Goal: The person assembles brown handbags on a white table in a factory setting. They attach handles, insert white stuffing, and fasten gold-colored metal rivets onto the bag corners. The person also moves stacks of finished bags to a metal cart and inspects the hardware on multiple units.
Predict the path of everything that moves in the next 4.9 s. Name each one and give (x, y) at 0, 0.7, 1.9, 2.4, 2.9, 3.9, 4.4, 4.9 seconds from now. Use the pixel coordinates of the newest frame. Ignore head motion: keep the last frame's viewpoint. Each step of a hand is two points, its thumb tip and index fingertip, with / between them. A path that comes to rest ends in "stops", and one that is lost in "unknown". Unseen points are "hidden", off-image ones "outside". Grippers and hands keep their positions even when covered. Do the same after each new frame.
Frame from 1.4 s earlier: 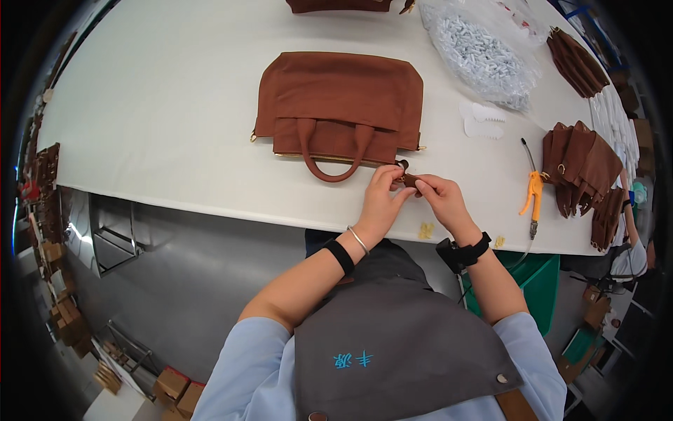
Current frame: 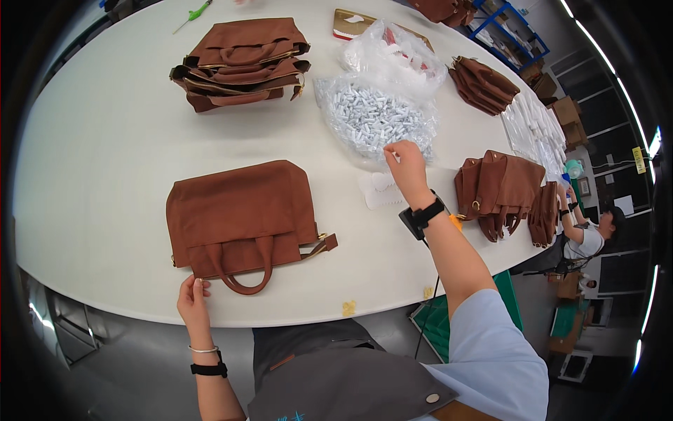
brown handbag: (242, 218) (240, 218) (231, 223) (237, 219) (232, 218) (233, 207) stops
small white zipper-pull sleeve: (390, 153) (314, 178) (215, 284) (212, 281) hidden hidden hidden hidden
white paper handle wrap: (381, 194) (381, 194) (381, 194) (381, 194) (381, 194) (381, 194) (381, 194) (371, 231)
left hand: (196, 280)/(198, 275) (204, 278)/(206, 273) (203, 280)/(214, 273) (200, 272)/(206, 268) (191, 266)/(196, 265) (197, 249)/(195, 248) (198, 276)/(198, 277) (250, 283)/(247, 280)
right hand: (387, 153)/(387, 151) (316, 181)/(317, 184) (214, 286)/(219, 288) (316, 252)/(320, 247) (307, 243)/(309, 243) (297, 229)/(301, 231) (365, 212)/(375, 206) (359, 235)/(364, 237)

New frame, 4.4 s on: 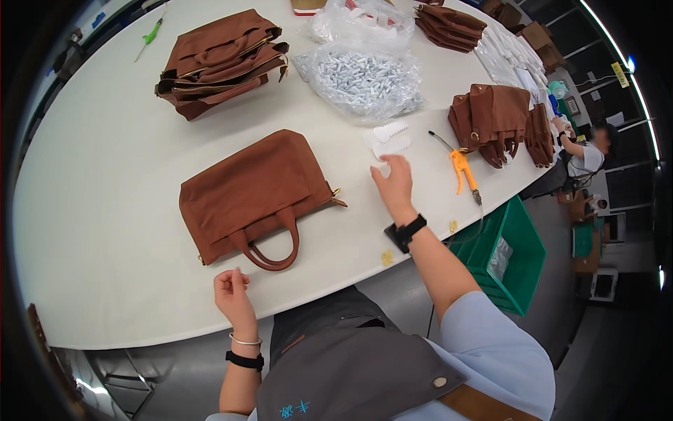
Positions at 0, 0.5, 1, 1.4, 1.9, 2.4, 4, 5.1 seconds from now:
white paper handle wrap: (392, 146) (390, 179) (298, 277) (287, 245) (281, 257) (281, 264) (289, 263) (236, 214)
left hand: (237, 272)/(237, 273) (289, 262)/(285, 260) (292, 267)/(286, 256) (278, 253)/(286, 239) (271, 247)/(268, 248) (277, 252)/(275, 254) (287, 256)/(282, 257) (203, 206)/(195, 190)
right hand: (377, 166)/(385, 158) (380, 186)/(385, 187) (293, 261)/(285, 255) (298, 281)/(289, 276) (286, 256)/(292, 264) (287, 256)/(289, 262) (295, 261)/(293, 272) (292, 151)/(294, 142)

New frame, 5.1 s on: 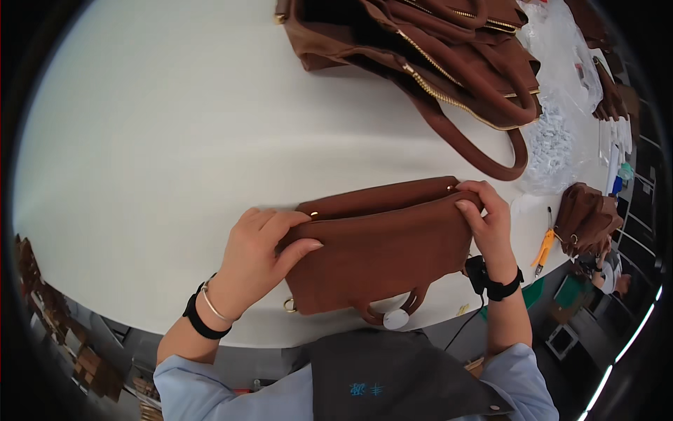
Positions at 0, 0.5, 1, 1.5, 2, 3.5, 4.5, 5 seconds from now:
brown handbag: (376, 250) (394, 248) (401, 260) (449, 273) (596, 249) (590, 193) (595, 224) (593, 222)
white paper handle wrap: (395, 319) (405, 320) (414, 325) (441, 331) (568, 294) (574, 228) (584, 253) hidden
stack of brown handbags with white handle wraps: (585, 218) (585, 218) (585, 218) (585, 218) (585, 218) (585, 223) (593, 239) (598, 245)
left hand: (317, 253)/(301, 217) (326, 230)/(321, 196) (333, 261)/(313, 233) (411, 284)/(405, 255) (613, 237)/(612, 221) (606, 185)/(591, 175) (603, 239)/(592, 211) (542, 253)/(532, 244)
right hand: (456, 202)/(461, 187) (461, 209)/(464, 193) (452, 279)/(461, 264) (449, 306)/(439, 293) (584, 282)/(577, 276) (577, 245)/(567, 230) (574, 255)/(571, 244) (572, 271)/(567, 259)

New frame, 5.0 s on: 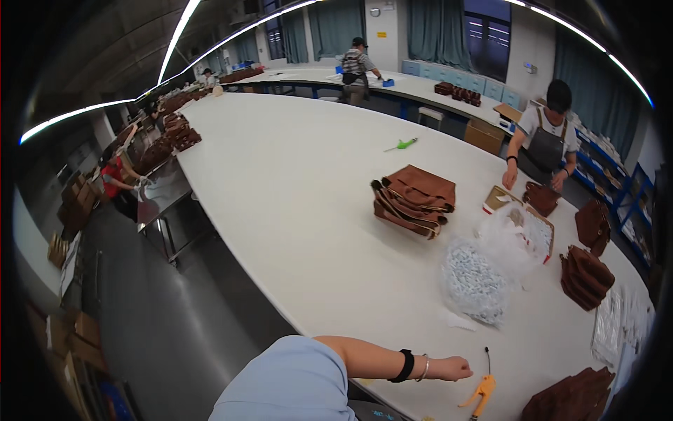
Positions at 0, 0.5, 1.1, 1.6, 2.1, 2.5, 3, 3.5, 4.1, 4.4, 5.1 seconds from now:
left hand: (470, 374)/(464, 374) (179, 316)/(184, 319) (149, 300)/(153, 302) (150, 332)/(153, 338) (124, 276)/(126, 278) (135, 246)/(137, 250) (128, 243)/(129, 247) (122, 228)/(123, 231) (122, 242)/(123, 246) (123, 238)/(124, 241) (128, 208)/(129, 211)
right hand: outside (348, 301)/(346, 302) (208, 228)/(210, 231) (150, 220)/(151, 221) (151, 221)/(155, 222) (156, 201)/(159, 202) (171, 147)/(174, 148) (133, 158)/(136, 154) (174, 132)/(173, 134) (166, 164)/(166, 165) (166, 168)/(166, 170)

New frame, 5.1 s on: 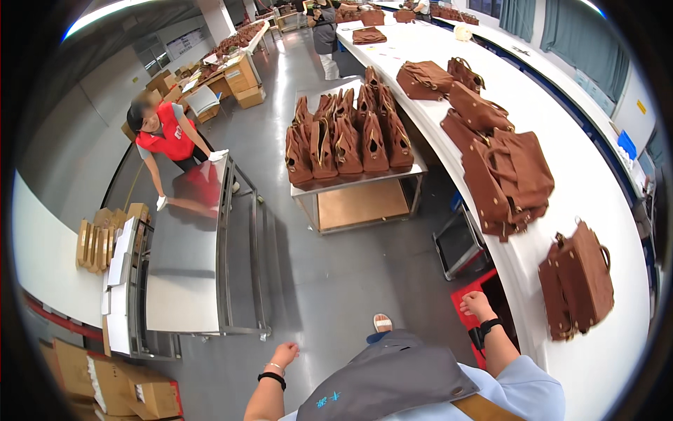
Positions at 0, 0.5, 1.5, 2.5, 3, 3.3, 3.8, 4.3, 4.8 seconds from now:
bunch of five open brown handbags: (349, 147) (349, 147) (342, 140) (343, 152) (330, 187) (341, 218) (402, 366) outside hidden
left hand: (296, 345)/(296, 347) (269, 234)/(271, 234) (321, 128)/(319, 134) (340, 151)/(344, 156) (326, 190)/(330, 194) (335, 232)/(337, 232) (383, 393)/(385, 387) outside unknown
right hand: (464, 297)/(462, 300) (407, 193)/(406, 194) (370, 121)/(370, 128) (326, 133)/(335, 145) (310, 190)/(329, 195) (312, 238)/(338, 238) (364, 383)/(380, 382) outside unknown

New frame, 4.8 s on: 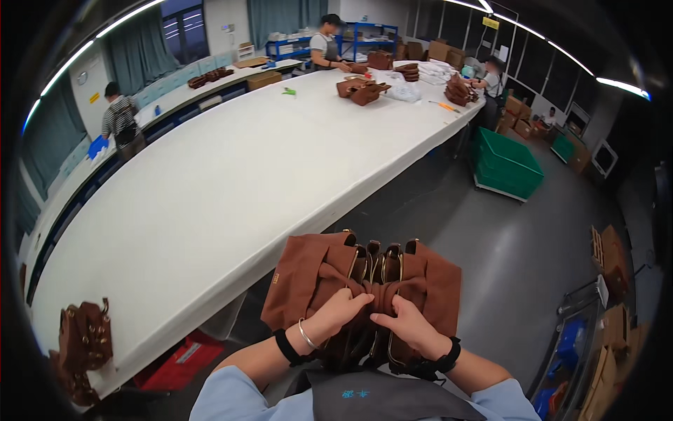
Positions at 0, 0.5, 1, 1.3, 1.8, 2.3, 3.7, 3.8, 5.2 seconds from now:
bunch of five open brown handbags: (368, 297) (399, 159) (342, 125) (336, 127) (340, 125) (333, 125) stops
left hand: (376, 291)/(366, 303) (403, 145)/(395, 156) (343, 106)/(345, 114) (315, 107)/(321, 113) (312, 114)/(307, 119) (290, 225)/(278, 234) (285, 390)/(284, 387) (277, 386)/(276, 384) (330, 189)/(330, 193)
right hand: (373, 315)/(373, 305) (407, 153)/(403, 152) (350, 103)/(348, 110) (357, 92)/(353, 97) (366, 92)/(365, 98) (338, 110)/(330, 105) (196, 226)/(195, 232) (203, 221)/(201, 226) (373, 156)/(367, 160)

